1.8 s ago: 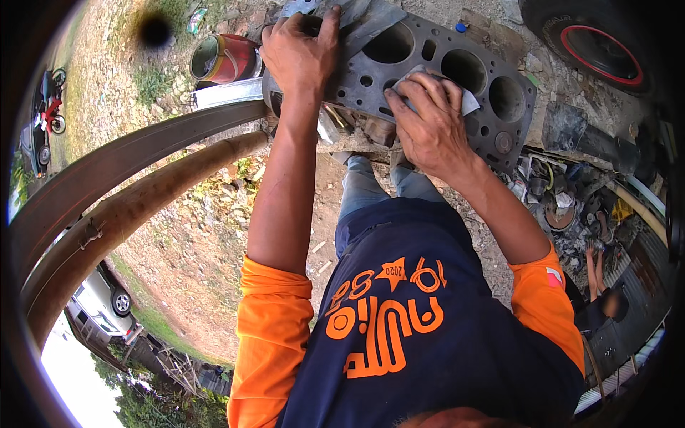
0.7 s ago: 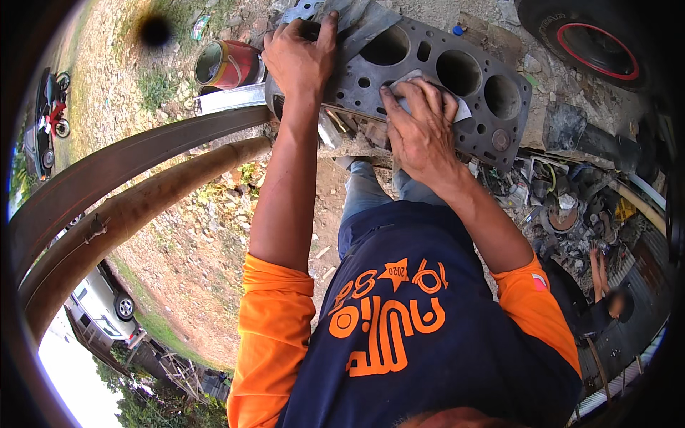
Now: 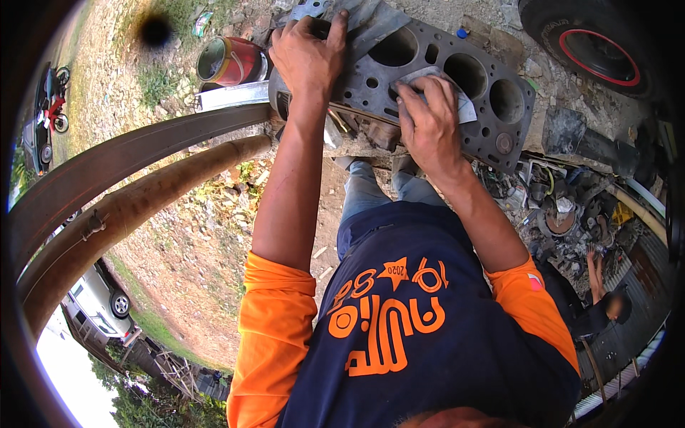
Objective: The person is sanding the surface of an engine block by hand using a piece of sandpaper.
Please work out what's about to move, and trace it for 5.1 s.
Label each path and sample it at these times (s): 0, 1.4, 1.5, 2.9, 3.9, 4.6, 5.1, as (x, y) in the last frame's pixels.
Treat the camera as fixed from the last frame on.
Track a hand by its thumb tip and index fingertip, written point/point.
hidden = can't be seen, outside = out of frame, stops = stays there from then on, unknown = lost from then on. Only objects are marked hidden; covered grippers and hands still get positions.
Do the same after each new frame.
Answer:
small folded grey sandpaper piece: (435, 91) (434, 89) (432, 89) (428, 70) (428, 69) (427, 68) (417, 71)
left hand: (347, 17)/(317, 25) (348, 16)/(318, 24) (346, 18)/(315, 27) (339, 7)/(316, 26) stops
right hand: (404, 106)/(399, 85) (401, 102)/(396, 88) (401, 104)/(396, 90) (400, 93)/(393, 80) (398, 91)/(391, 80) (407, 86)/(401, 75) (409, 79)/(401, 73)

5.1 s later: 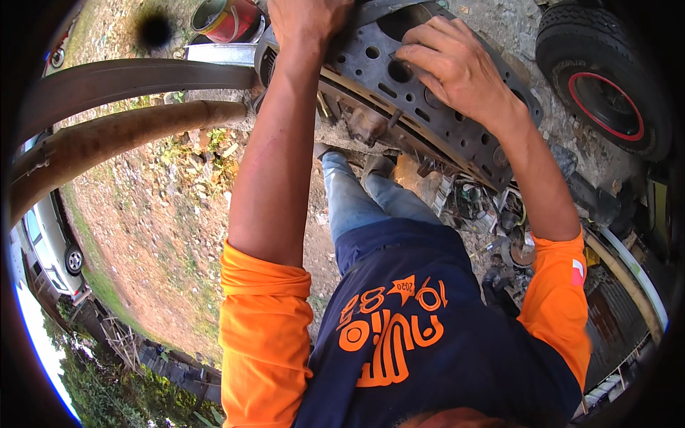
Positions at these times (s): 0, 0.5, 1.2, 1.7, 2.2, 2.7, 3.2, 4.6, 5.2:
small folded grey sandpaper piece: (426, 56) (425, 50) (417, 57) (432, 44) (443, 100) (435, 94) (420, 98) (420, 101) (430, 85)
left hand: outside outside outside outside outside outside outside/(334, 1) stops
right hand: (415, 63)/(407, 53) (414, 55)/(412, 43) (406, 66)/(411, 50) (415, 41)/(417, 27) (405, 131)/(413, 84) (413, 117)/(408, 82) (385, 102)/(394, 79) (383, 101)/(390, 90) (408, 102)/(409, 71)

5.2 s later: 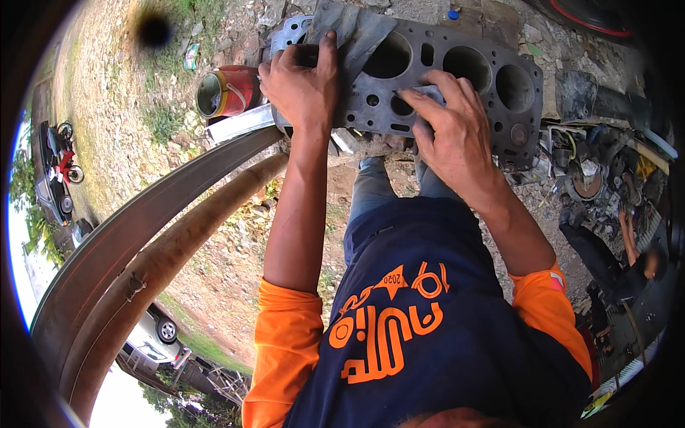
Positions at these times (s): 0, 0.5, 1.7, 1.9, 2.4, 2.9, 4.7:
small folded grey sandpaper piece: (430, 101) (417, 109) (418, 111) (417, 114) (419, 117) (421, 117) (421, 107)
right hand: (419, 124)/(408, 98) (408, 123)/(398, 106) (409, 126)/(402, 113) (411, 127)/(403, 114) (414, 130)/(407, 118) stops

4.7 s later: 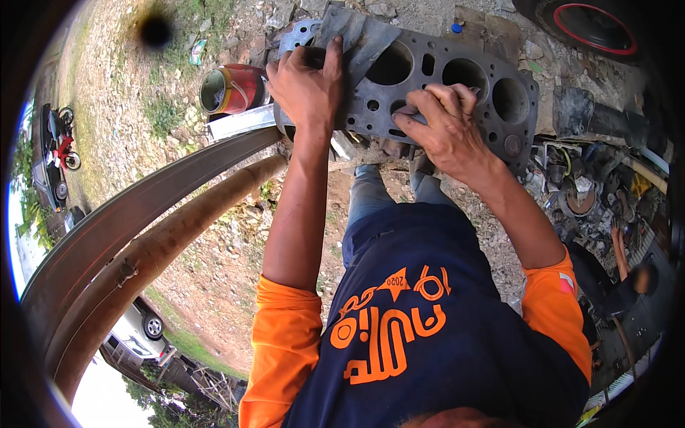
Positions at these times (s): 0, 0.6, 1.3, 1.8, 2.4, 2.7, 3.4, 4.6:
small folded grey sandpaper piece: (420, 114) (423, 116) (420, 114) (427, 116) (431, 110) (426, 110) (427, 110) (422, 94)
right hand: (423, 131)/(408, 123) (427, 130)/(410, 122) (425, 129)/(409, 120) (429, 130)/(413, 123) (436, 123)/(421, 119) (434, 123)/(420, 118) (431, 125)/(416, 120) (417, 106)/(408, 100)

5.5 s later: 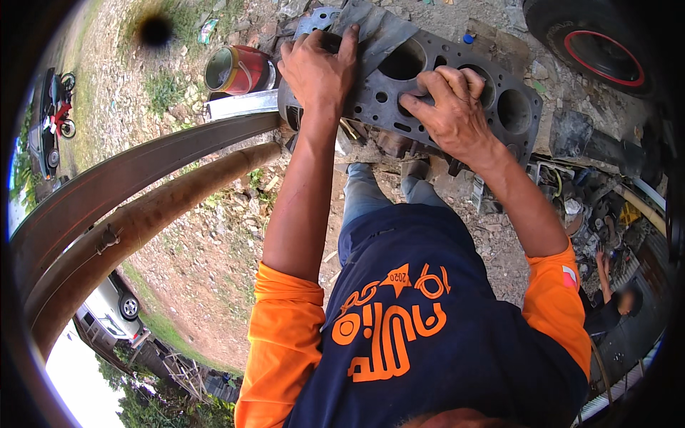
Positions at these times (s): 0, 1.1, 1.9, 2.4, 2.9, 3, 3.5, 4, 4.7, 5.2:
left hand: (356, 32)/(332, 44) (357, 32)/(331, 43) (358, 31)/(330, 42) (358, 32)/(332, 43) (358, 33)/(332, 43) (358, 33)/(333, 44) (357, 31)/(331, 41) (350, 23)/(326, 39) stops
right hand: (423, 111)/(408, 102) (416, 117)/(406, 106) (421, 116)/(409, 105) (415, 99)/(418, 87) (413, 97)/(413, 81) (411, 98)/(410, 82) (413, 98)/(407, 82) (411, 95)/(405, 77) (409, 90)/(412, 79) (411, 88)/(414, 75)

